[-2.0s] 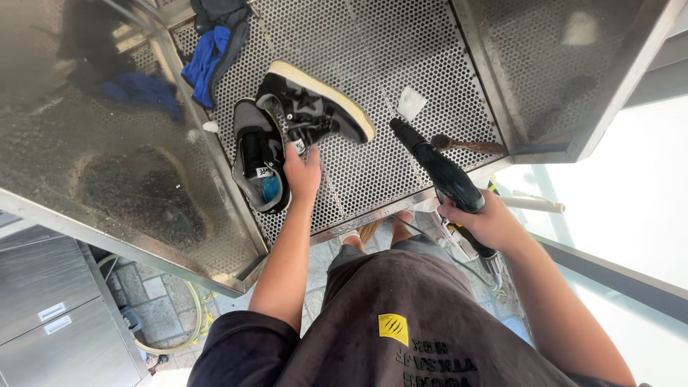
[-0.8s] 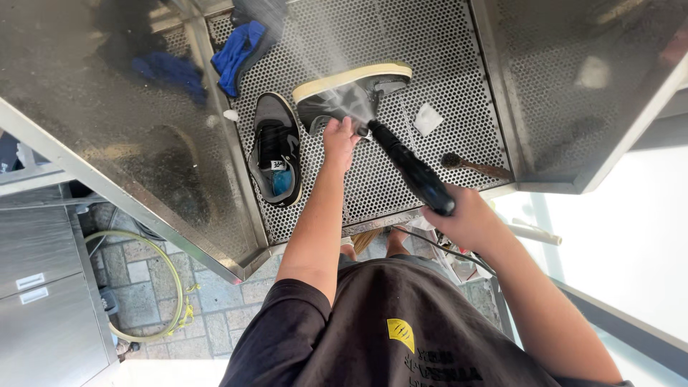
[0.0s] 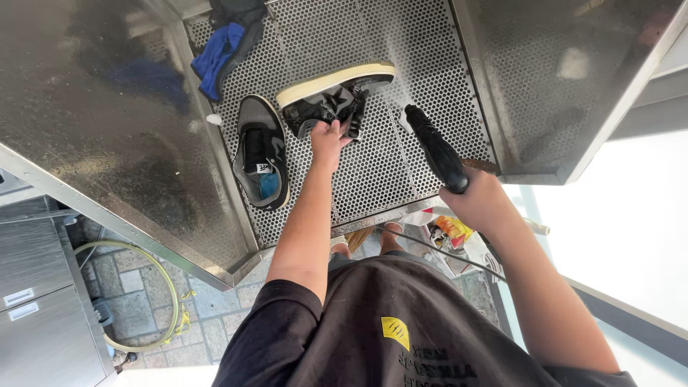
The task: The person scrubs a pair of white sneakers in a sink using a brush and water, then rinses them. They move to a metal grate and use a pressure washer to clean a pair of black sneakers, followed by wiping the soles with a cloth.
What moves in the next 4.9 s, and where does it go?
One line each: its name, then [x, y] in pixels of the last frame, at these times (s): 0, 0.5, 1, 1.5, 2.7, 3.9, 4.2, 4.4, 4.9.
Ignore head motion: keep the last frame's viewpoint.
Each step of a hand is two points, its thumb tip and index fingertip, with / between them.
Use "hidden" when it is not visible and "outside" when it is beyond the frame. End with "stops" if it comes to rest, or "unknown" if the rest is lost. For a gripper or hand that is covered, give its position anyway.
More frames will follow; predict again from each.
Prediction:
black and grey sneaker with cream sole: [333, 97] [329, 97] [329, 97] [332, 95] [343, 84] stops
black pressure washer gun with yellow trigger: [441, 156] [435, 154] [434, 152] [411, 158] [439, 191] [427, 189] [427, 190] [420, 191] [430, 182]
left hand: [337, 122]/[339, 126] [338, 120]/[341, 127] [338, 121]/[341, 124] [337, 120]/[339, 123] [340, 107]/[332, 117] [337, 112]/[327, 116] [337, 110]/[328, 114] [338, 111]/[329, 114] [340, 110]/[328, 107]
right hand: [440, 192]/[449, 178] [434, 192]/[444, 180] [434, 190]/[445, 177] [419, 194]/[427, 180] [432, 222]/[442, 220] [421, 217]/[431, 221] [423, 218]/[432, 216] [419, 219]/[429, 219] [420, 209]/[429, 210]

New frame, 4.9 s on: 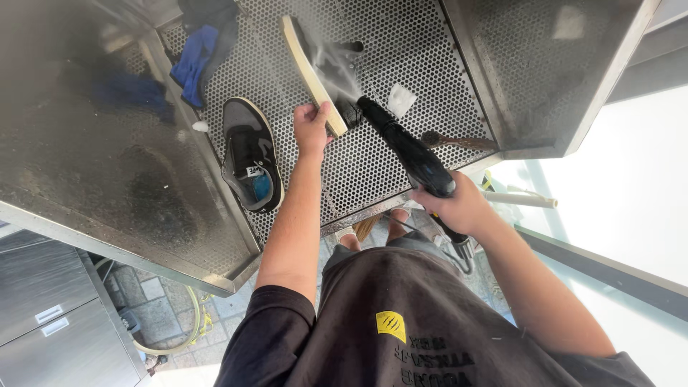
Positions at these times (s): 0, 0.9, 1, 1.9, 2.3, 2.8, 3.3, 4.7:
black and grey sneaker with cream sole: [323, 73] [334, 70] [337, 67] [335, 99] [333, 136] [334, 140] [328, 137] [335, 134]
black pressure washer gun with yellow trigger: [426, 168] [479, 110] [485, 102] [468, 93] stops
small white cleaning cloth: [401, 100] [401, 100] [401, 100] [398, 93] [409, 113] [373, 127] [369, 117] hidden
left hand: [327, 102]/[314, 101] [368, 129]/[345, 101] [374, 117]/[333, 86] [379, 137]/[327, 131] [331, 163]/[314, 118] [333, 177]/[300, 138] stops
right hand: [416, 198]/[425, 197] [475, 126]/[495, 117] [485, 113]/[507, 100] [401, 112]/[399, 95] [414, 124]/[418, 117] [374, 139]/[376, 121] [363, 128]/[362, 120] [381, 112]/[382, 110]

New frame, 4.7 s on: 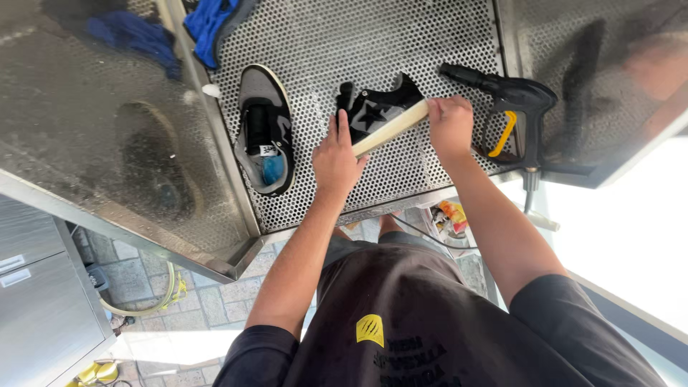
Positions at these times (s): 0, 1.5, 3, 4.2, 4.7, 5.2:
black and grey sneaker with cream sole: [378, 116] [361, 109] [372, 99] [386, 98] [364, 105] [357, 109]
small white cleaning cloth: hidden [393, 113] [402, 134] [421, 132] [406, 127] [398, 132]
left hand: [367, 157]/[340, 110] [369, 155]/[348, 124] [394, 148]/[391, 124] [411, 144]/[407, 123] [387, 152]/[377, 133] [384, 155]/[372, 134]
right hand: [430, 101]/[431, 99] [386, 127]/[386, 119] [399, 148]/[399, 142] [415, 144]/[418, 138] [406, 141]/[410, 135] [401, 141]/[402, 133]

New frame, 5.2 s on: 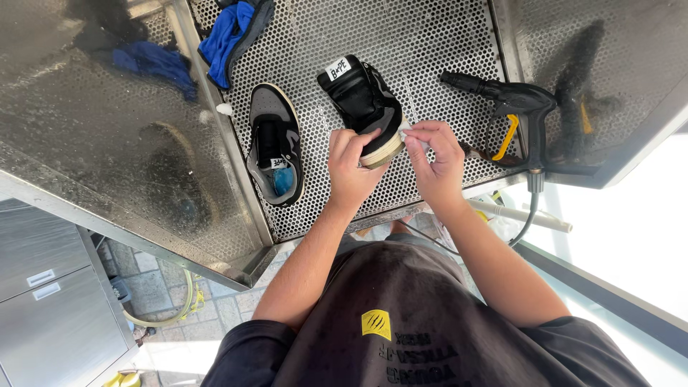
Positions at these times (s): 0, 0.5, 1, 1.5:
small white cleaning cloth: [404, 130] [407, 130] [431, 112] [423, 108]
left hand: [391, 154]/[379, 133] [379, 152]/[365, 122] [377, 140]/[393, 103] [342, 153]/[335, 89]
right hand: [407, 139]/[408, 131] [404, 145]/[407, 131] [434, 124]/[434, 118] [418, 124]/[421, 106]

